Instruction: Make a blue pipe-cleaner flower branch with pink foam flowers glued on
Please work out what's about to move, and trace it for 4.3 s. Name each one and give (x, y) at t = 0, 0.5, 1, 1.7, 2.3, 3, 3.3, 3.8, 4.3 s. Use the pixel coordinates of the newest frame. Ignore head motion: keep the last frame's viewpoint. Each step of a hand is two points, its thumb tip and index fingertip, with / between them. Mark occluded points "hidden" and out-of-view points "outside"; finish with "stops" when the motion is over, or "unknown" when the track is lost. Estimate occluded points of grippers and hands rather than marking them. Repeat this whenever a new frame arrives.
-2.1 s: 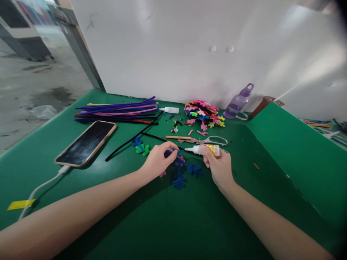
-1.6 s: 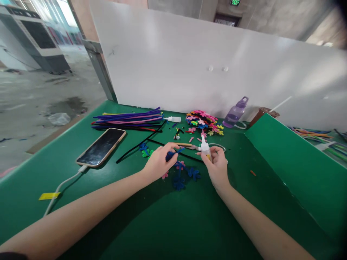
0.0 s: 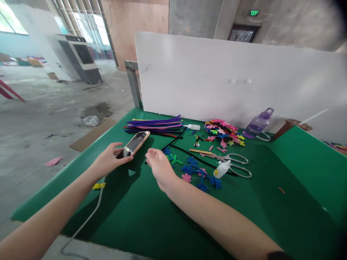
white charging cable with yellow tag: (101, 194) (103, 191) (105, 191) (110, 182) stops
left hand: (133, 156)/(125, 145) (131, 154)/(123, 144) (135, 158)/(124, 142) (165, 175)/(165, 170) (186, 151)/(187, 155) (190, 166)/(181, 169) (200, 176)/(190, 180) (182, 157)/(175, 163) (175, 162)/(163, 165)
right hand: (148, 153)/(148, 150) (143, 137)/(144, 139) unknown

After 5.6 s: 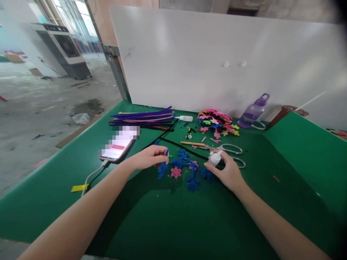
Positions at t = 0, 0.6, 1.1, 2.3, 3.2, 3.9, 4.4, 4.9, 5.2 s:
white glue bottle with yellow label: (215, 159) (215, 159) (235, 151) (216, 161) (211, 168) (210, 173) (211, 174) (212, 175) (214, 172)
blue pipe-cleaner flower sprig: (163, 165) (157, 153) (165, 149) (175, 159) stops
left hand: (169, 159)/(165, 162) (164, 143)/(160, 148) (169, 143)/(167, 147) (182, 158)/(181, 159) stops
right hand: (206, 164)/(211, 154) (207, 164)/(210, 155) (226, 153)/(227, 146) (212, 163)/(215, 159) (207, 169)/(211, 165) (205, 176)/(210, 169) (205, 175)/(210, 169) (206, 177)/(212, 169) (207, 173)/(213, 167)

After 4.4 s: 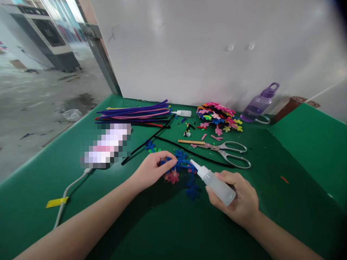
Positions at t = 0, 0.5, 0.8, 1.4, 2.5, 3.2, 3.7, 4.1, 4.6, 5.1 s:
white glue bottle with yellow label: (216, 186) (217, 187) (219, 183) (215, 185) (228, 185) (218, 178) (217, 181) (217, 180) (217, 180) (221, 178)
blue pipe-cleaner flower sprig: (170, 163) (171, 164) (171, 164) (173, 169) stops
blue pipe-cleaner flower sprig: (178, 161) (179, 162) (180, 162) (180, 166) (182, 166) (182, 167) (183, 166) (183, 167) (183, 167) (181, 164)
left hand: (178, 161)/(176, 165) (178, 162)/(178, 164) (179, 163)/(178, 163) (182, 170)/(181, 172) (181, 171)/(180, 174) stops
right hand: (208, 187)/(215, 181) (209, 191)/(217, 181) (211, 185)/(218, 177) (210, 187)/(213, 182) (217, 183)/(220, 171) (210, 178)/(213, 173) (209, 180)/(210, 175) (209, 179)/(211, 175) (209, 178)/(211, 175) (212, 177)/(214, 172)

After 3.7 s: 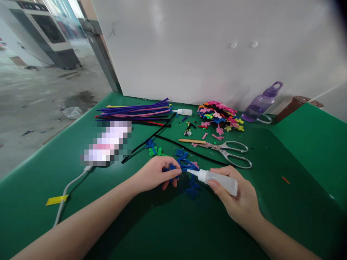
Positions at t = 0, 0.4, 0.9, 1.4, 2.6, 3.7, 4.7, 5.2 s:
white glue bottle with yellow label: (218, 181) (218, 181) (218, 180) (222, 179) (223, 177) (226, 173) (237, 146) (225, 151)
blue pipe-cleaner flower sprig: (175, 169) (175, 169) (175, 170) (174, 169) (173, 169) (173, 166) (171, 163) (172, 163)
blue pipe-cleaner flower sprig: (183, 166) (183, 166) (183, 167) (182, 164) (181, 162) (181, 162) (179, 158) (180, 157)
left hand: (182, 171)/(180, 176) (182, 171)/(180, 175) (182, 171)/(180, 175) (182, 170)/(179, 175) (181, 168)/(178, 172) (180, 165)/(178, 170) (175, 157)/(175, 163) (176, 159)/(174, 163)
right hand: (210, 181)/(211, 176) (210, 180)/(212, 175) (211, 179)/(212, 175) (213, 178)/(215, 172) (215, 175)/(217, 171) (218, 171)/(220, 167) (234, 151)/(242, 142) (219, 157)/(227, 143)

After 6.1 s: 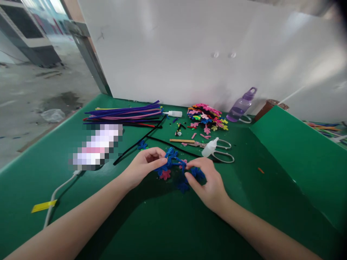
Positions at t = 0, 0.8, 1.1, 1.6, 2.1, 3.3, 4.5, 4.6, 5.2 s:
blue pipe-cleaner flower sprig: (167, 162) (171, 163) (173, 164) (177, 162) (182, 162) (182, 161) (177, 163) stops
blue pipe-cleaner flower sprig: (171, 154) (185, 151) (187, 154) (189, 156) (192, 157) (192, 159) (192, 162) stops
left hand: (167, 160)/(164, 160) (170, 160)/(170, 160) (169, 162)/(171, 164) (173, 165)/(173, 167) (180, 158)/(176, 163) (181, 158)/(176, 163) (183, 160)/(182, 163) (182, 160)/(183, 163) (186, 166)/(183, 161)
right hand: (190, 174)/(188, 168) (189, 156)/(188, 154) (197, 156)/(192, 156) (198, 158)/(195, 158) (201, 158)/(197, 157) (199, 163)/(196, 159) (194, 161)/(189, 160) stops

